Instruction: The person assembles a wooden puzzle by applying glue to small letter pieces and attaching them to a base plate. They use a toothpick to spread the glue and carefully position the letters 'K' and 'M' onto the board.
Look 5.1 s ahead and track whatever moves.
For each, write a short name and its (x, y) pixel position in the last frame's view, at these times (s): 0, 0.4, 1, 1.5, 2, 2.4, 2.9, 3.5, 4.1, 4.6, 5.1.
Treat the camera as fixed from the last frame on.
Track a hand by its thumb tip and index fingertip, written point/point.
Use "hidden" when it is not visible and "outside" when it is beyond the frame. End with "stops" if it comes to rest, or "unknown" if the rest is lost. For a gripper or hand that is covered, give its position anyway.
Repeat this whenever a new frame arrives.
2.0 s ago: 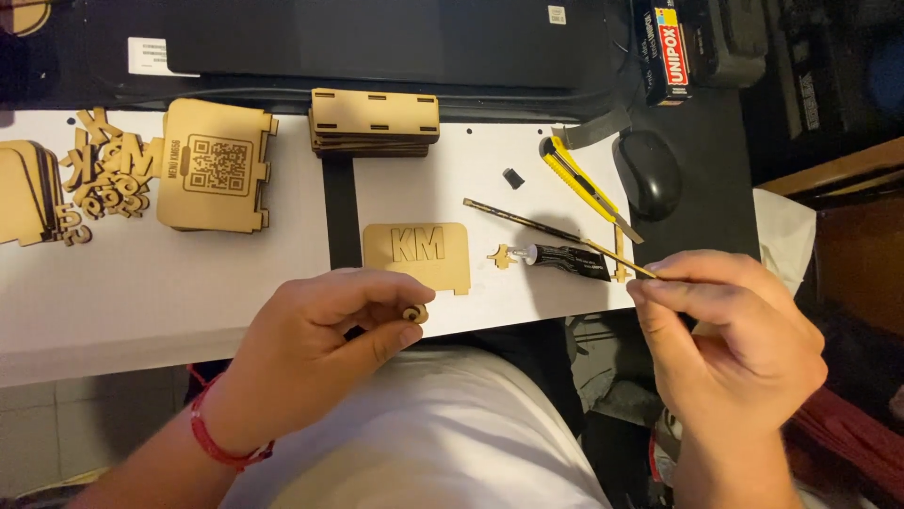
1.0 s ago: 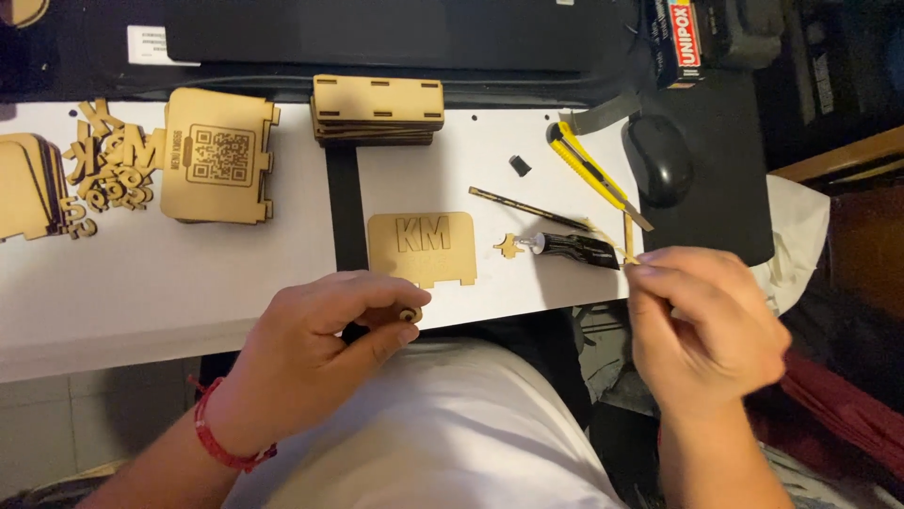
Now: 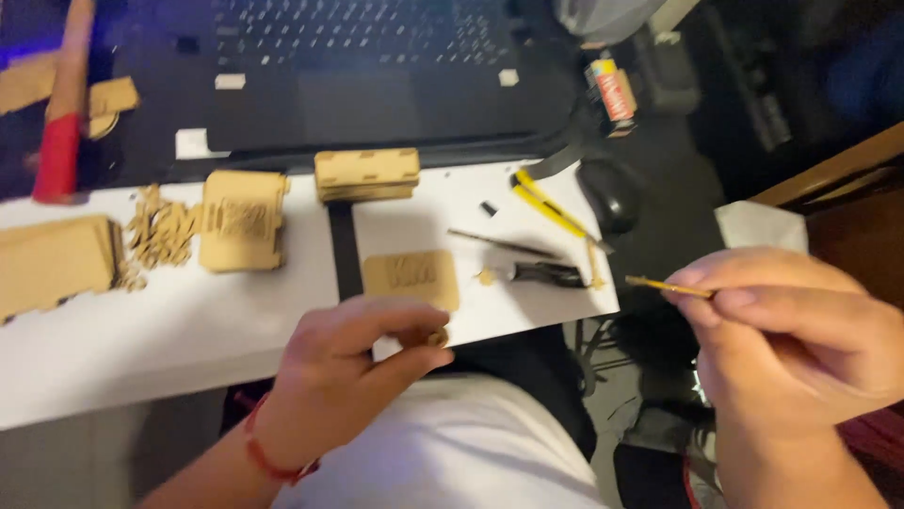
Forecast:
small wooden number 6: (436, 336) hidden hidden hidden hidden (533, 457) outside (532, 505) outside outside outside
thin wooden toothpick: (672, 288) (567, 334) (643, 337) (623, 360) (597, 389) (593, 425) (613, 466) (583, 473) (575, 493) stops
left hand: (445, 353)/(440, 326) (499, 334)/(494, 312) (408, 377)/(418, 351) (428, 378)/(433, 375) (480, 424)/(495, 411) (530, 480)/(536, 461) outside outside/(536, 479) outside/(543, 499) outside/(540, 508) outside
right hand: (689, 295)/(731, 305) (594, 335)/(599, 329) (641, 364)/(647, 360) (669, 413)/(675, 398) (590, 429)/(587, 425) (551, 450)/(578, 438) (563, 501)/(598, 477) outside/(589, 508) outside/(602, 503) outside/(596, 501) outside/(590, 498)

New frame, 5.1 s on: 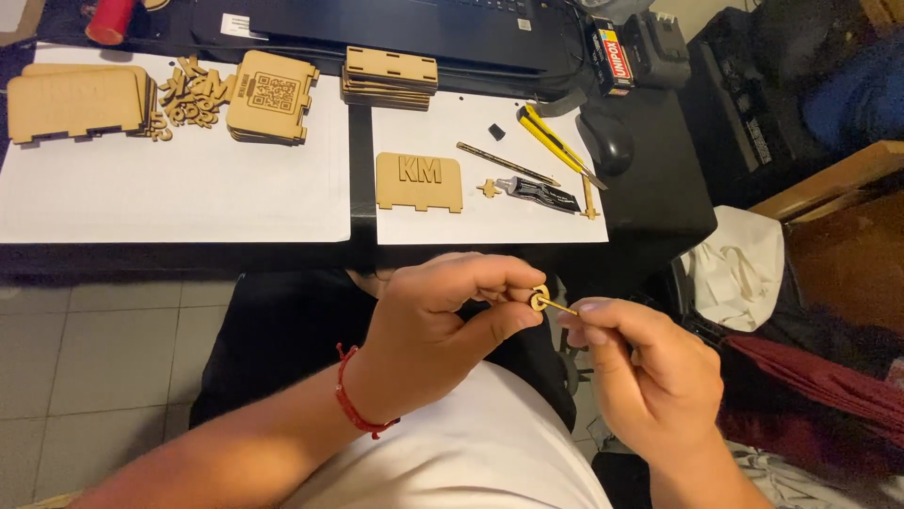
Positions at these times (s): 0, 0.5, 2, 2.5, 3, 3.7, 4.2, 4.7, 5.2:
thin wooden toothpick: (564, 308) (574, 306) (575, 299) (567, 308) (579, 293) (572, 291) (576, 297) (580, 311) (557, 313)
left hand: (536, 311)/(535, 283) (537, 308)/(537, 286) (531, 314)/(540, 275) (528, 315)/(536, 281) (530, 317)/(537, 285) (530, 317)/(537, 288) (526, 316)/(534, 282) (510, 307)/(525, 265) (505, 306)/(530, 258)
right hand: (595, 325)/(582, 311) (609, 325)/(598, 314) (617, 310)/(604, 309) (610, 315)/(599, 308) (618, 307)/(604, 299) (614, 299)/(600, 302) (614, 305)/(602, 301) (624, 329)/(604, 321) (597, 342)/(572, 339)

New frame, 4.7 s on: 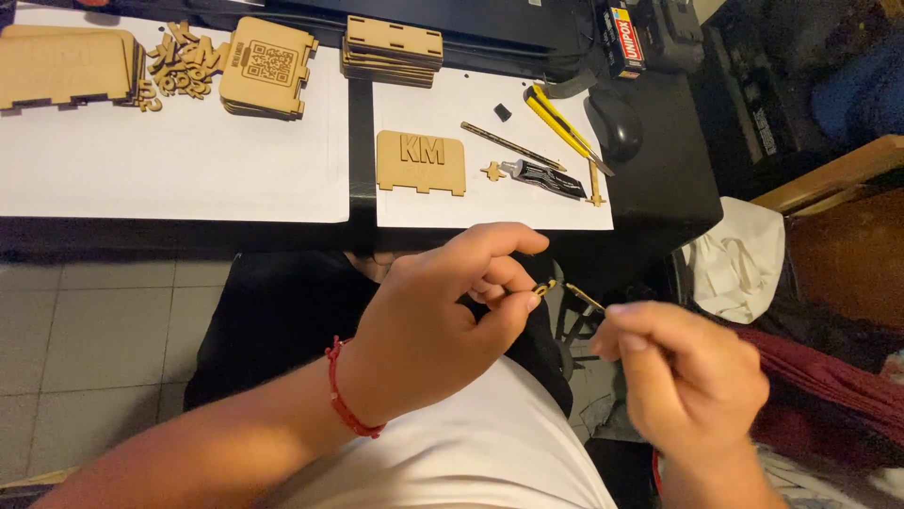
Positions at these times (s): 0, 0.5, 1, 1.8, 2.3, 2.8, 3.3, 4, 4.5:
small wooden number 6: (544, 287) (541, 283) (541, 284) (426, 215) (399, 164) (410, 165) (408, 161) (406, 149) (398, 142)
thin wooden toothpick: (589, 300) (565, 301) (564, 299) (570, 275) (525, 266) (529, 256) (513, 254) (469, 176) (427, 205)
left hand: (518, 294)/(535, 250) (513, 292)/(542, 243) (517, 293)/(541, 244) (422, 232)/(430, 212) (387, 169)/(394, 170) (403, 168)/(411, 164) (400, 169)/(411, 149) (396, 161)/(402, 156) (385, 149)/(392, 139)
right hand: (634, 319)/(614, 311) (606, 332)/(581, 328) (592, 326)/(575, 327) (587, 302)/(574, 300) (551, 281)/(533, 288) (551, 272)/(534, 276) (536, 271)/(523, 266) (481, 193)/(466, 163) (445, 188)/(436, 204)

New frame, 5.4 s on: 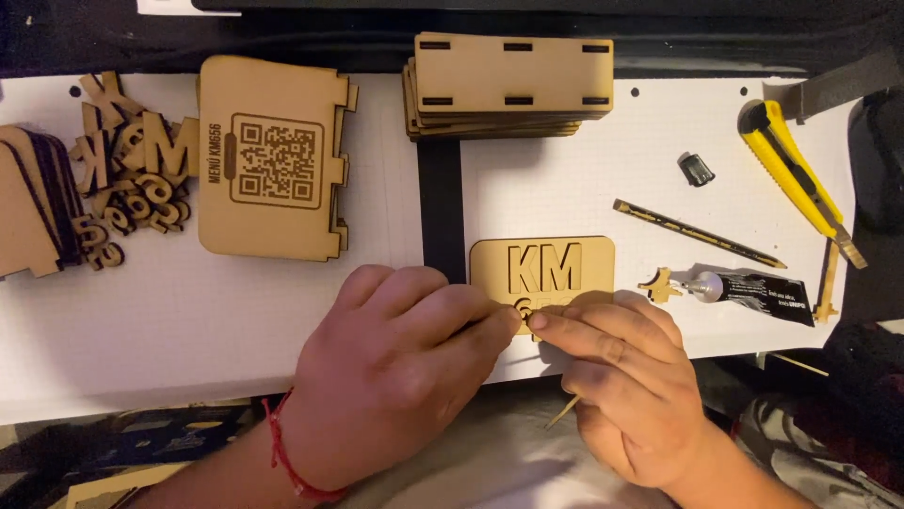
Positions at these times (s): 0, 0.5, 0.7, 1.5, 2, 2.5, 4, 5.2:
left hand: (499, 323)/(504, 318) (498, 319)/(502, 321) (500, 322)/(505, 316) (504, 317)/(518, 297) (505, 313)/(511, 303) (501, 319)/(515, 307) (497, 318)/(512, 320) (494, 316)/(515, 319)
right hand: (590, 383)/(570, 388) (589, 376)/(570, 388) (587, 371)/(573, 388) (597, 377)/(575, 387) (587, 374)/(567, 382) (579, 374)/(564, 378) (564, 390)/(564, 388) (569, 384)/(556, 386)

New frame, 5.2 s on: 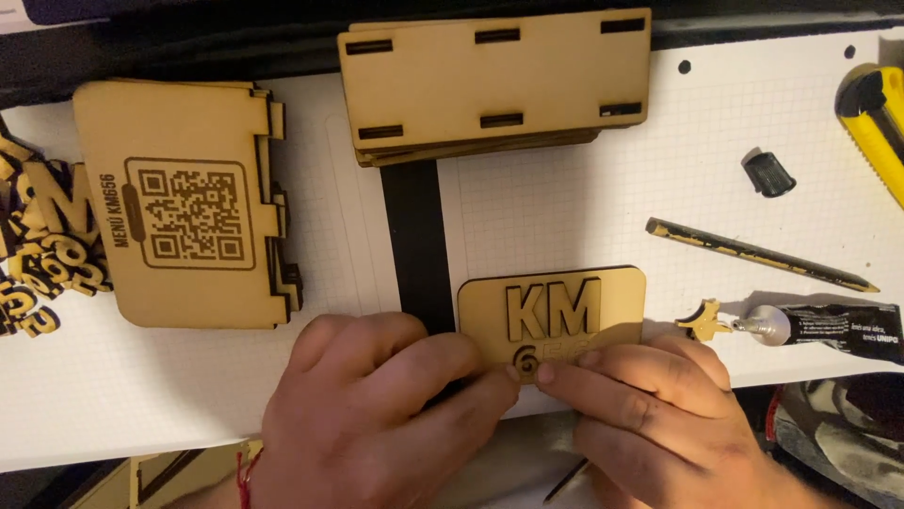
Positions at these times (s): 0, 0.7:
right hand: (583, 444)/(571, 429) (598, 468)/(588, 439)

